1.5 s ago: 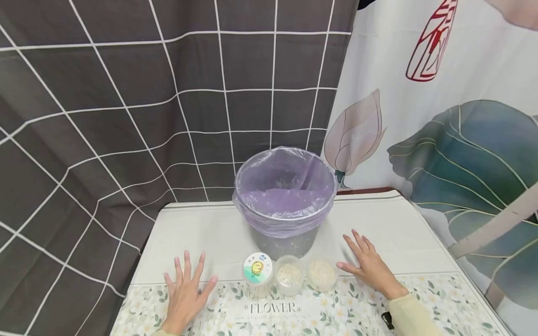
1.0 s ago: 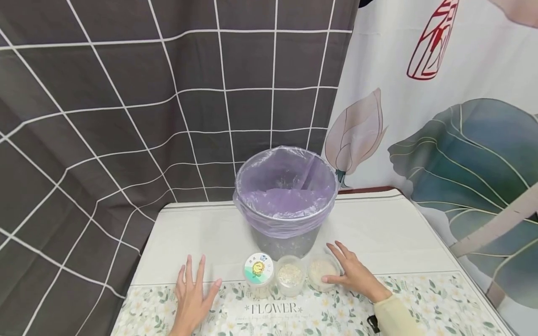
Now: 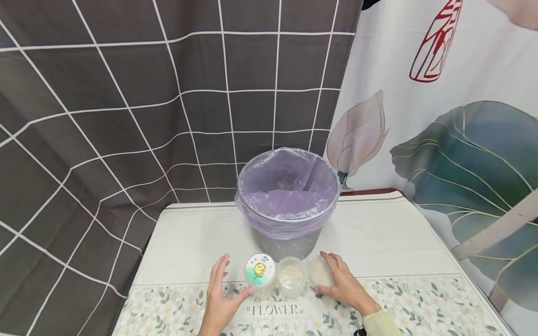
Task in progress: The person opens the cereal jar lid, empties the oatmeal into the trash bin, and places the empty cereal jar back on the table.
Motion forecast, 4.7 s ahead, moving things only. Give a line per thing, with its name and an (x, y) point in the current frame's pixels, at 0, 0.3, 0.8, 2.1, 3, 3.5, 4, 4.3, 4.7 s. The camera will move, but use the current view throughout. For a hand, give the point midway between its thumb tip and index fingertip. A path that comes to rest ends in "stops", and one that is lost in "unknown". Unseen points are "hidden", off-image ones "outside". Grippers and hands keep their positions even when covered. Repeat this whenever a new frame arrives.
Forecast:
clear plastic cereal jar: (322, 275) (322, 275) (323, 276) (316, 262) (295, 268) stops
translucent round jar lid: (324, 271) (324, 271) (325, 271) (325, 257) (303, 264) stops
left hand: (242, 273) (247, 272) (258, 271) (291, 271) (301, 269) (297, 263) (298, 265) stops
right hand: (322, 272) (321, 271) (325, 269) (325, 253) (300, 261) (294, 255) (292, 252) (294, 255) (294, 257)

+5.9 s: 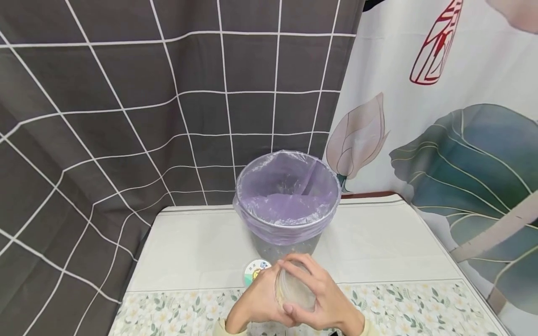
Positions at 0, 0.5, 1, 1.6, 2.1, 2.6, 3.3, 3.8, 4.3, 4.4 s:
translucent round jar lid: (297, 287) (298, 279) (300, 276) (298, 285) (295, 279) (299, 281) (300, 279) stops
left hand: (302, 287) (292, 282) (293, 283) (295, 288) (293, 283) (292, 285) (295, 283) stops
right hand: (286, 284) (303, 258) (293, 272) (290, 291) (293, 273) (294, 274) (294, 280) stops

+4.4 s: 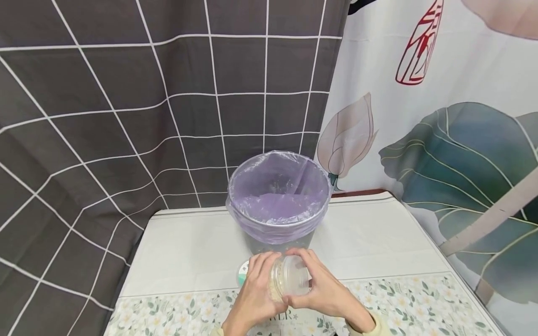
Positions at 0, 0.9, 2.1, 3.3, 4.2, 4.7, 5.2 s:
clear plastic cereal jar: (280, 279) (274, 272) (267, 264) (262, 252) (258, 247) (252, 242) (247, 238)
translucent round jar lid: (296, 276) (309, 262) (323, 273) (329, 284) (330, 284) (330, 289) (330, 289)
left hand: (288, 280) (277, 273) (271, 264) (266, 253) (262, 246) (256, 241) (251, 237)
right hand: (288, 277) (307, 261) (322, 271) (329, 284) (330, 275) (333, 264) (333, 256)

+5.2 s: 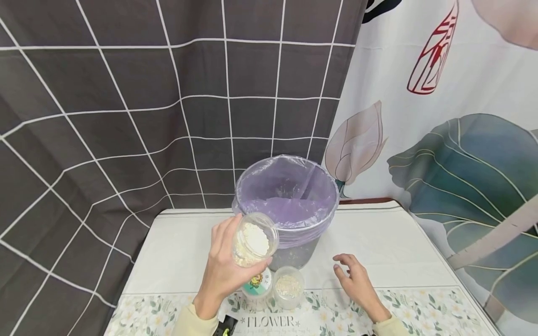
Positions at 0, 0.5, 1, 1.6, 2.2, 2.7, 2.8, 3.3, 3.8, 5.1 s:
clear plastic cereal jar: (254, 241) (251, 237) (251, 230) (245, 221) (249, 215) (249, 210) (249, 209) (249, 205) (254, 200) (259, 192)
left hand: (258, 240) (255, 238) (255, 232) (247, 222) (251, 217) (251, 212) (251, 211) (252, 206) (256, 202) (261, 193)
right hand: (338, 263) (340, 250) (345, 231) (352, 204) (350, 193) (343, 180) (341, 178) (336, 172) (326, 164) (327, 176)

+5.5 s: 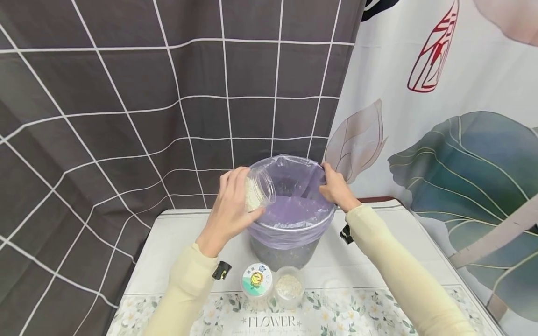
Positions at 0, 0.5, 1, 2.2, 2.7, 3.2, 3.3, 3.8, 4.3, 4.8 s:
clear plastic cereal jar: (257, 190) (259, 188) (259, 187) (266, 186) (268, 186) (270, 187) (270, 187) (272, 188) stops
left hand: (258, 190) (262, 187) (262, 188) (264, 184) (265, 184) (266, 186) (267, 187) (269, 188) (273, 189) (277, 191)

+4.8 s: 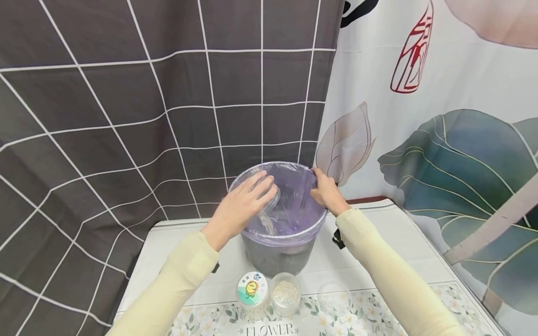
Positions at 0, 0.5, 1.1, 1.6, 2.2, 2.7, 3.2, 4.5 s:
left hand: (266, 197) (265, 197) (266, 204) (274, 205) (274, 211) (271, 209) (267, 208) (264, 210)

